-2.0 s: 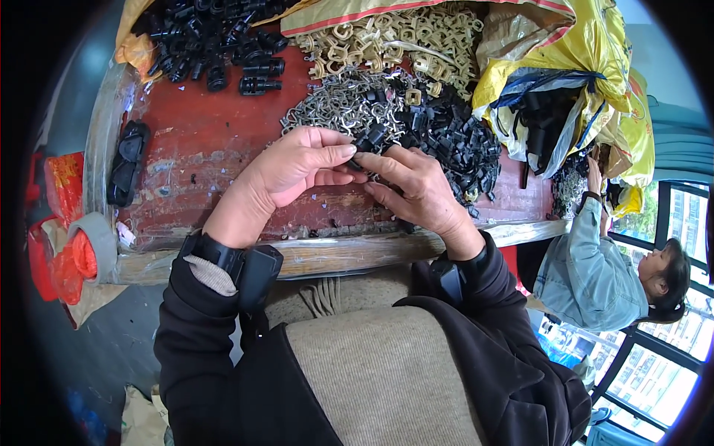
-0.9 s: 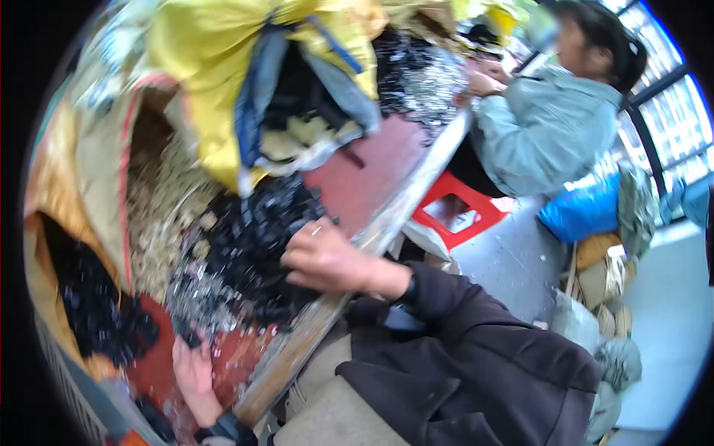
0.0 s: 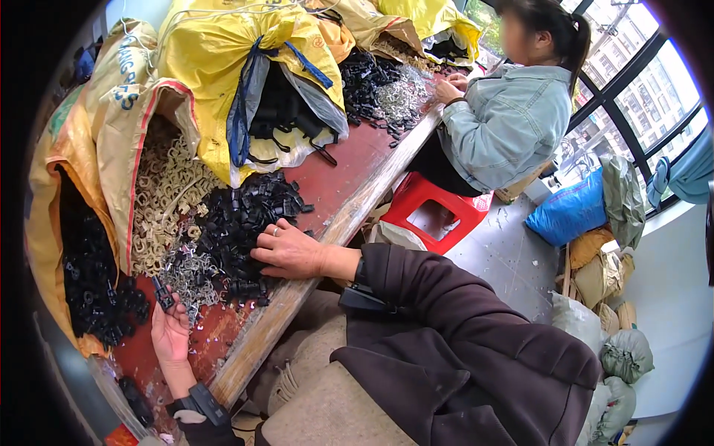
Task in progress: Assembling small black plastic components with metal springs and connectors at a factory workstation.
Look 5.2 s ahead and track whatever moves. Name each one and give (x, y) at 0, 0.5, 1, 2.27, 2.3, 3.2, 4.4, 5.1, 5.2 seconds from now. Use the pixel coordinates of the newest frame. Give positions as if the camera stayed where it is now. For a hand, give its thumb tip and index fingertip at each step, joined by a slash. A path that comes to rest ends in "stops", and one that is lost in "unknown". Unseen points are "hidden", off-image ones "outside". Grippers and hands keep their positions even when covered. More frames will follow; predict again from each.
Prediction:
black plastic connector: (163, 294) (159, 287) (160, 294) (140, 279) (139, 279) (146, 278) (171, 277) (187, 279) (189, 278)
left hand: (158, 305)/(165, 286) (155, 300)/(163, 279) (156, 305)/(163, 286) (134, 291)/(143, 270) (134, 291)/(143, 270) (139, 289)/(149, 270) (164, 290)/(171, 279) (178, 290)/(184, 279) (179, 290)/(185, 278)
right hand: (269, 273)/(258, 257) (267, 264)/(266, 253) (271, 268)/(270, 257) (216, 306)/(212, 299) (216, 305)/(212, 299) (208, 302)/(206, 296) (195, 283)/(201, 284) stops

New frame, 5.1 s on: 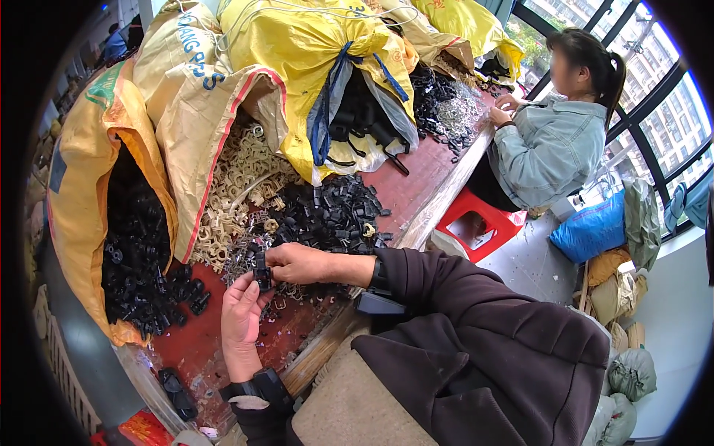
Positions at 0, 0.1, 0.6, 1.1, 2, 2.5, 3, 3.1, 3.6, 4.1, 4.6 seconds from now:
black plastic connector: (261, 271) (263, 270) (251, 260) (244, 258) (260, 263) (266, 265) (270, 265) (265, 265) (254, 263) (266, 264) (269, 273)
beige plastic clip: (271, 225) (271, 225) (271, 225) (271, 225) (271, 225) (271, 225) (271, 225) (271, 225) (278, 227) (268, 260) (266, 269)
left hand: (254, 282)/(259, 271) (255, 282)/(260, 271) (243, 277)/(249, 266) (235, 273)/(248, 263) (253, 276)/(260, 267) (260, 277)/(267, 268) (264, 277)/(271, 271) (260, 276)/(267, 270) (251, 273)/(255, 267) (258, 273)/(265, 266) (261, 273)/(270, 270)
right hand: (273, 274)/(273, 275) (273, 274)/(273, 275) (270, 264)/(274, 270) (272, 250)/(276, 255) (271, 262)/(272, 259) (278, 267)/(275, 264) (281, 273)/(286, 262) (282, 257)/(286, 248) (283, 227)/(283, 220) (270, 248)/(274, 258) (265, 263)/(271, 255)

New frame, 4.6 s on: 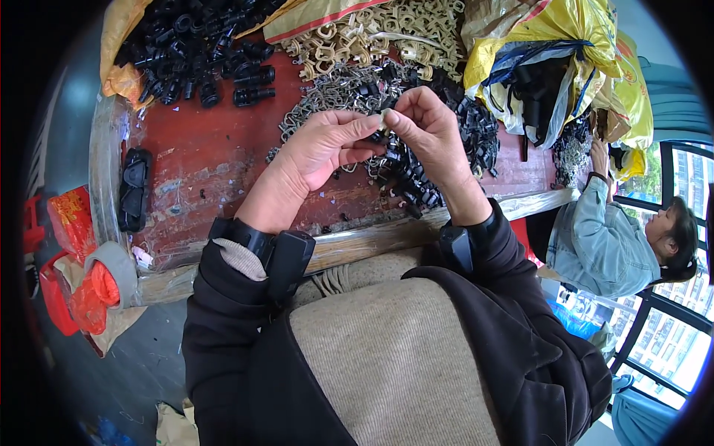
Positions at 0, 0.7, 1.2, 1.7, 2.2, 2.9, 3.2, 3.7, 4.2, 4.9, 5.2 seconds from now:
small black plastic button: hidden hidden hidden hidden (447, 124) (445, 126) (429, 131) (403, 133) (402, 128) (395, 138) (393, 134)
right hand: (388, 112)/(396, 110) (389, 112)/(396, 120) (387, 117)/(395, 127) (434, 126)/(442, 124) (445, 128)/(449, 120) (447, 132)/(446, 115) (433, 138)/(429, 116) (403, 144)/(401, 121) (404, 138)/(400, 117) (402, 144)/(399, 124) (392, 140)/(397, 122)

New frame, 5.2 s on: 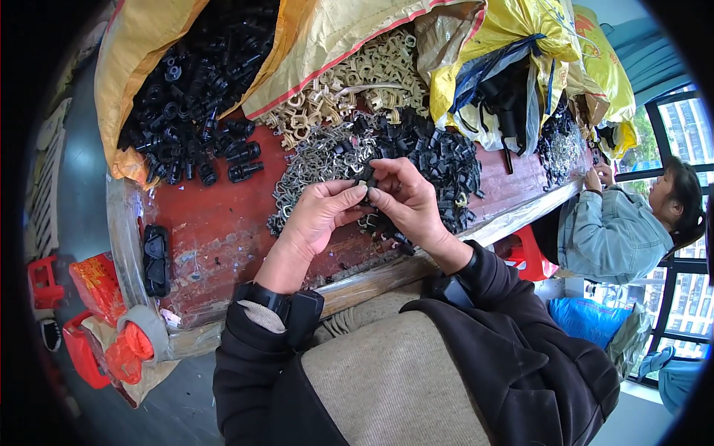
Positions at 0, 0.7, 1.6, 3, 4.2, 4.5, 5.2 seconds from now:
black plastic connector: (366, 182) (356, 185) (362, 180) (383, 210) hidden hidden hidden
beige plastic clip: (363, 186) (356, 190) (358, 188) (379, 206) hidden hidden hidden
small black plastic button: (371, 185) hidden hidden (399, 209) (387, 221) (388, 217) (389, 208)
black cylindrical handle housing: hidden hidden (492, 126) (417, 210) (397, 227) (394, 228) (396, 220)
left hand: (357, 186)/(361, 186) (347, 184)/(358, 189) (353, 182)/(359, 178) (381, 210)/(382, 202) (376, 210)/(379, 197) (382, 217)/(382, 197) (381, 223)/(386, 189)
right hand: (371, 191)/(372, 174) (434, 143)/(434, 136) (488, 131)/(497, 122) (400, 224)/(409, 194) (417, 261)/(385, 188) (406, 274)/(361, 193) (422, 218)/(375, 187)

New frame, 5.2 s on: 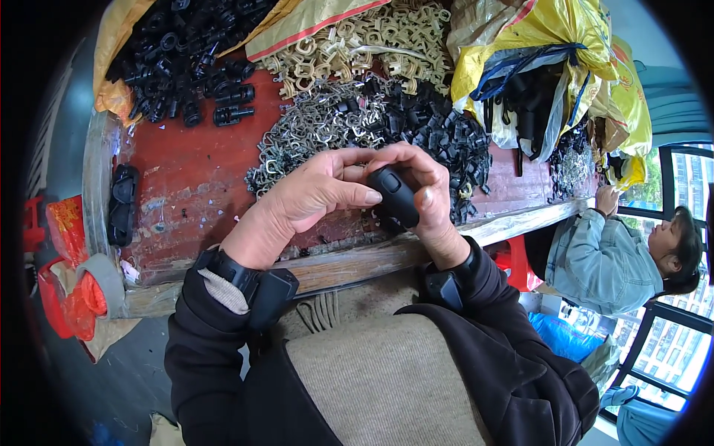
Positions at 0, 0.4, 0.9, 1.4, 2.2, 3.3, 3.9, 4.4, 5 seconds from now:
black cylindrical handle housing: (395, 196) (394, 204) (520, 267) hidden hidden hidden hidden hidden hidden
black plastic connector: (232, 115) (232, 115) (232, 115) (240, 103) (242, 115) (311, 118) (343, 130) (357, 143) (363, 166)
U-shaped metal clip: hidden hidden hidden hidden hidden (356, 175) (354, 152) (356, 159) (363, 162)
left hand: (376, 196)/(388, 160) (377, 205)/(389, 168) (249, 82)/(236, 67) (240, 107)/(231, 83) (247, 122)/(243, 93) (308, 102)/(302, 99) (340, 120)/(352, 143) (343, 134)/(356, 143) (358, 162)/(370, 163)
right hand: (429, 198)/(376, 155) (430, 202)/(377, 168) (556, 260)/(511, 250) (474, 276)/(470, 274) (366, 188)/(364, 181) (361, 175)/(365, 171) (357, 153)/(362, 153) (370, 157)/(368, 150) (375, 171)/(373, 165)

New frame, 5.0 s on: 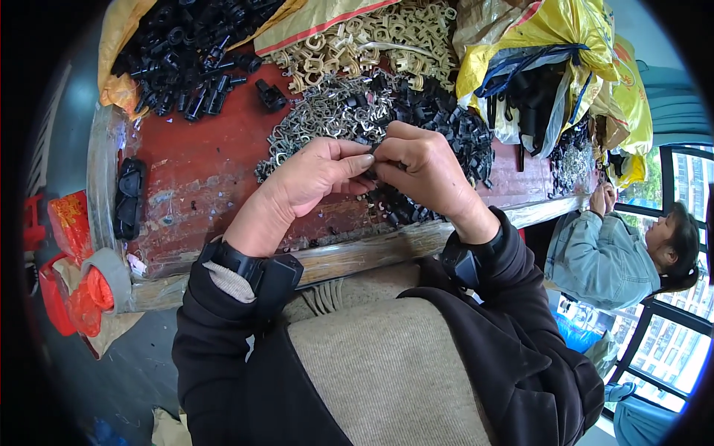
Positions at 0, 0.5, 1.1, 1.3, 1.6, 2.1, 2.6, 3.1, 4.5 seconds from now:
black plastic connector: (374, 159) (376, 150) (364, 126) (361, 117) (359, 117) (358, 114) (358, 113) (360, 115) (368, 122)
small metal spring: hidden hidden hidden hidden hidden hidden hidden (394, 110) (383, 125)
left hand: (368, 156)/(379, 157) (363, 152)/(376, 149) (351, 135)/(361, 130) (348, 129)/(357, 123) (346, 126)/(356, 121) (343, 122)/(352, 119) (344, 121)/(353, 117) (346, 122)/(356, 117) (348, 129)/(362, 120)
right hand: (384, 165)/(383, 158) (393, 172)/(392, 154) (384, 124)/(386, 109) (379, 129)/(380, 113) (377, 118)/(378, 107) (392, 117)/(390, 113) (378, 122)/(384, 115) (402, 109)/(396, 123) (390, 126)/(385, 136)

